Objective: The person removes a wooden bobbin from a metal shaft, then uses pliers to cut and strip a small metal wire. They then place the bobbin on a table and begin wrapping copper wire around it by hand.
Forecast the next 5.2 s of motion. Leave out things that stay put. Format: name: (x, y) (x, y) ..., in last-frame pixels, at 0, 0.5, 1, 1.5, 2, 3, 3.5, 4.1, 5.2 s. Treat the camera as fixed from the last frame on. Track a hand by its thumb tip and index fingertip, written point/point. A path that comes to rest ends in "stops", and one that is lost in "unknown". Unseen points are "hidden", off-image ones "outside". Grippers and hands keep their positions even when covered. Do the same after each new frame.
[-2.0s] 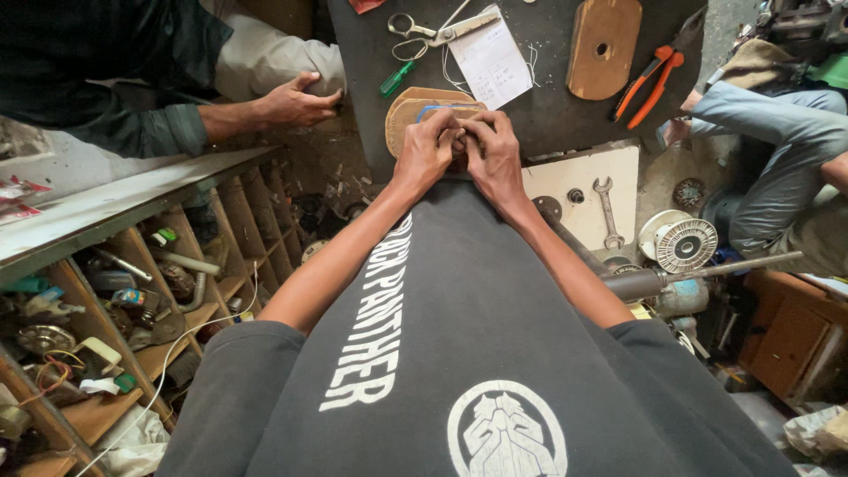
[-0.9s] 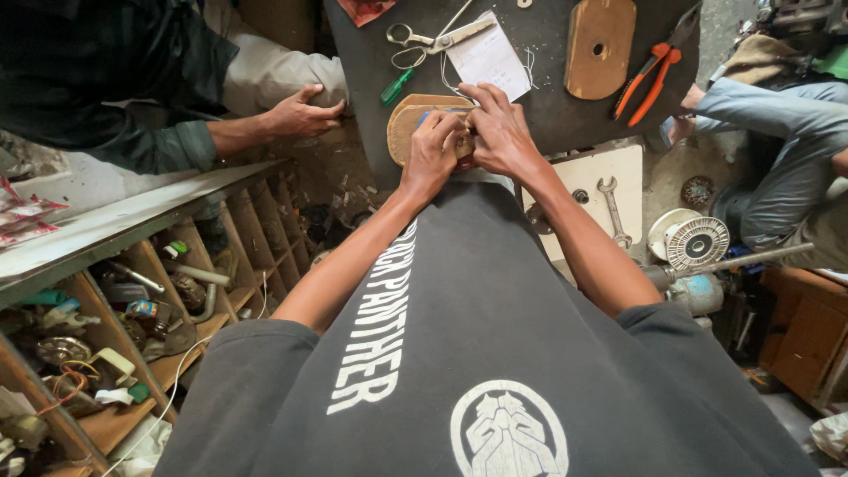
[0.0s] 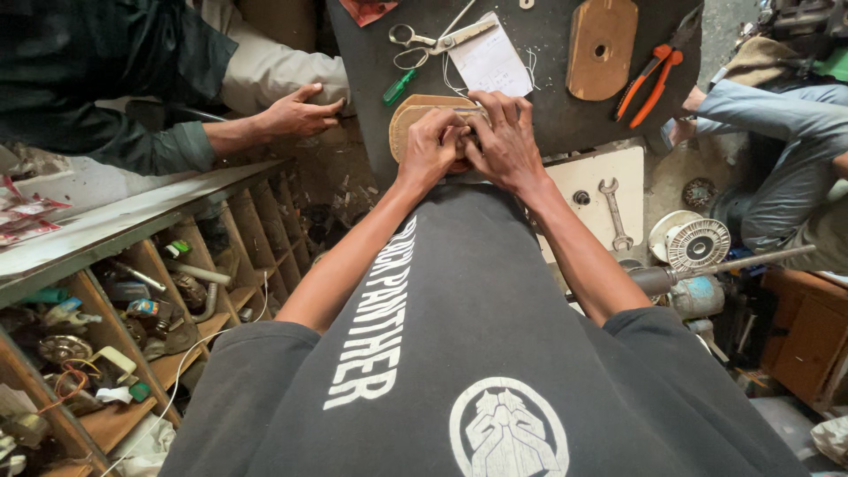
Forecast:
small oval wooden block: (458, 136) (462, 143) (465, 142) (465, 145) (466, 147) (468, 149) (469, 148) (463, 152) (525, 72)
left hand: (459, 127)/(458, 124) (459, 126)/(458, 124) (465, 134)/(465, 123) (466, 144)/(472, 131) (465, 135)/(465, 120) (461, 143)/(465, 132) (462, 144)/(466, 128) (462, 152)/(465, 133) (457, 177)/(463, 168)
right hand: (466, 140)/(471, 122) (469, 138)/(473, 134) (472, 135)/(474, 130) (470, 127)/(472, 126) (472, 129)/(472, 131) (468, 146)/(475, 140) (470, 145)/(473, 141) (473, 147)/(472, 142) (530, 78)/(540, 71)

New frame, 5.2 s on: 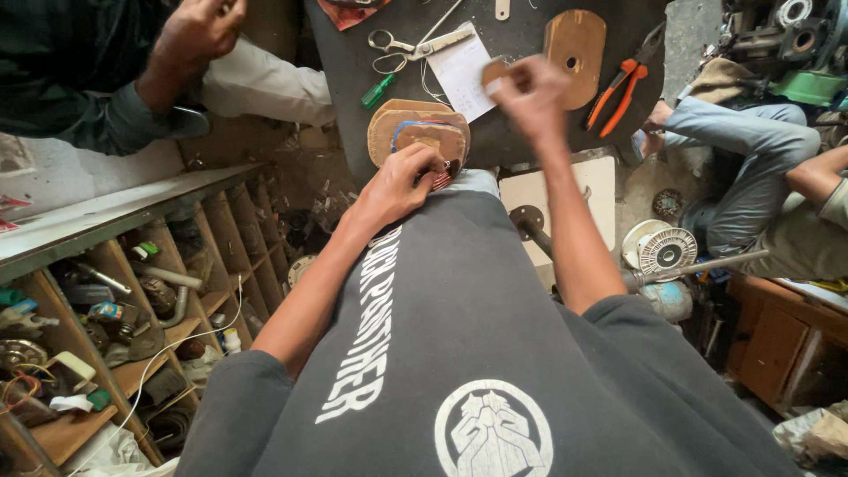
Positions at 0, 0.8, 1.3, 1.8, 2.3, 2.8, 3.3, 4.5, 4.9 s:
small oval wooden block: (498, 77) (576, 63) (573, 61) (567, 52) (567, 52) hidden hidden hidden hidden
wooden plate with blue marking: (428, 138) (428, 138) (428, 138) (405, 136) (407, 115) (600, 48) (581, 54) (571, 59) (571, 59)
left hand: (433, 175)/(439, 166) (433, 173)/(439, 165) (434, 176)/(440, 168) (427, 183)/(439, 178) (426, 179)/(436, 176) (423, 175)/(435, 171) (427, 172)/(436, 169) (425, 169)/(428, 156) (415, 163)/(422, 142)
right hand: (503, 84)/(513, 77) (558, 72)/(592, 57) (554, 74)/(591, 54) (427, 139)/(431, 111) (434, 104)/(443, 82) (606, 49)/(630, 46) (562, 77)/(607, 60) (504, 102)/(529, 69) (437, 152)/(440, 121)

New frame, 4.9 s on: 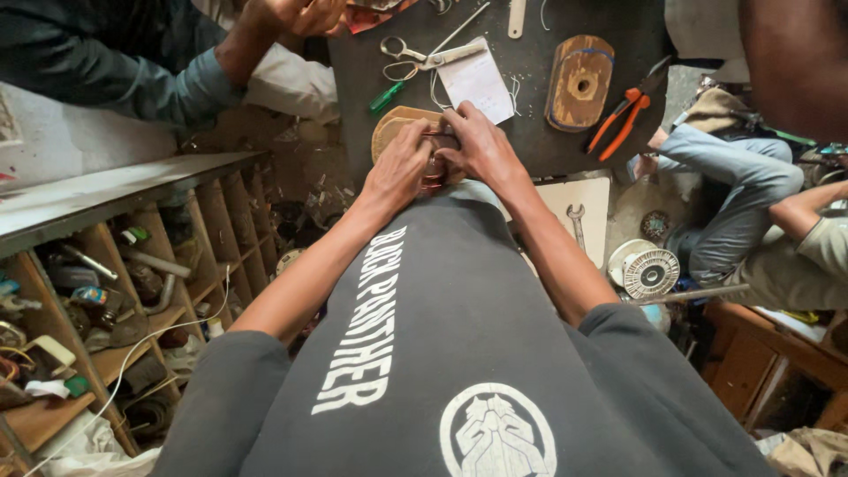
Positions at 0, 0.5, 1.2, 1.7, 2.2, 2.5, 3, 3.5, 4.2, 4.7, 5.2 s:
copper wire coils: (433, 170) (431, 170) (432, 158) (435, 153) stops
left hand: (418, 164)/(426, 144) (421, 156)/(427, 127) (418, 153)/(427, 125) (420, 149)/(427, 127) (424, 147)/(424, 128) (419, 147)/(425, 129) (423, 147)/(423, 126) (427, 146)/(423, 125) (424, 147)/(424, 128) stops

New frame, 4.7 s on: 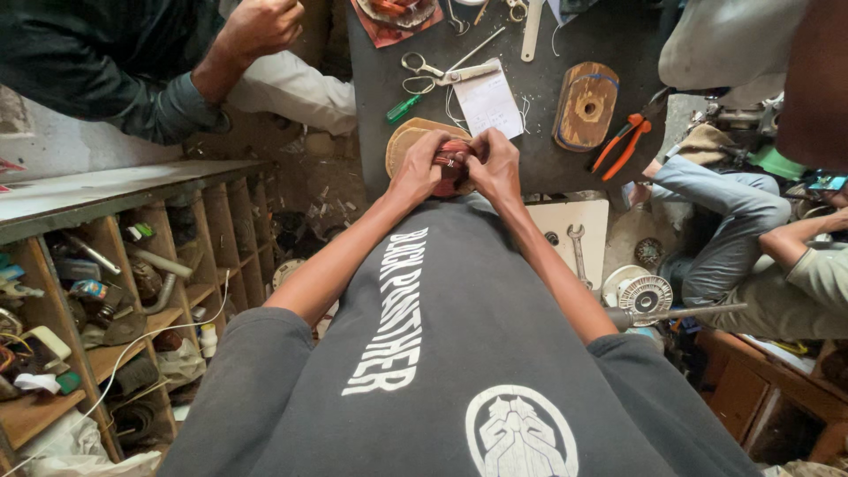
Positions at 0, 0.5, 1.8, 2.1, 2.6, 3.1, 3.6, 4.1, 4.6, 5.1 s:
right hand: (467, 155)/(476, 148) (466, 155)/(467, 140) (464, 156)/(472, 145) (468, 156)/(474, 147) (470, 161)/(474, 151) (474, 160)/(478, 153) (484, 144)/(484, 132) (485, 138)/(488, 130) (610, 131)/(615, 127) (577, 129)/(611, 129)

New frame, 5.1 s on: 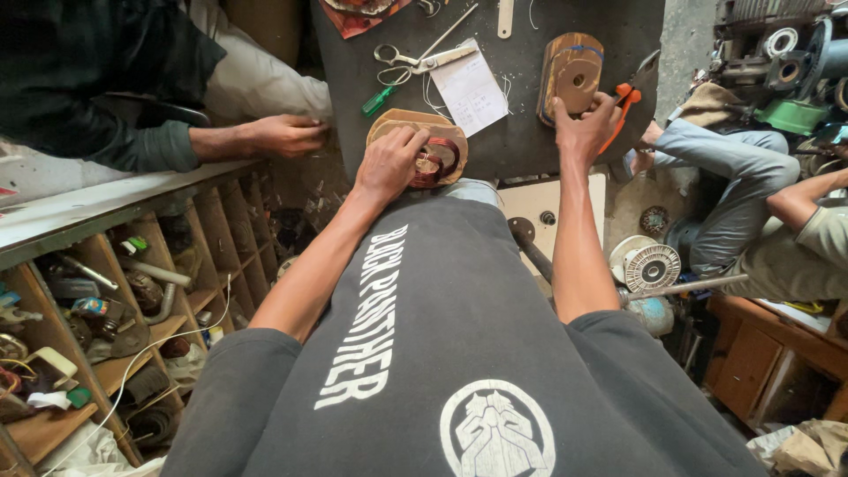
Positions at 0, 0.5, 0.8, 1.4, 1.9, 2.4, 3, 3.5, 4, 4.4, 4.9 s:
right hand: (556, 101)/(592, 97) (549, 101)/(592, 90) (449, 142)/(447, 128) (459, 134)/(455, 126) (503, 90)/(509, 98) (508, 88)/(515, 92) (462, 149)/(459, 143) (442, 137)/(443, 131) (439, 144)/(446, 138) (437, 145)/(443, 139) (436, 136)/(439, 131)

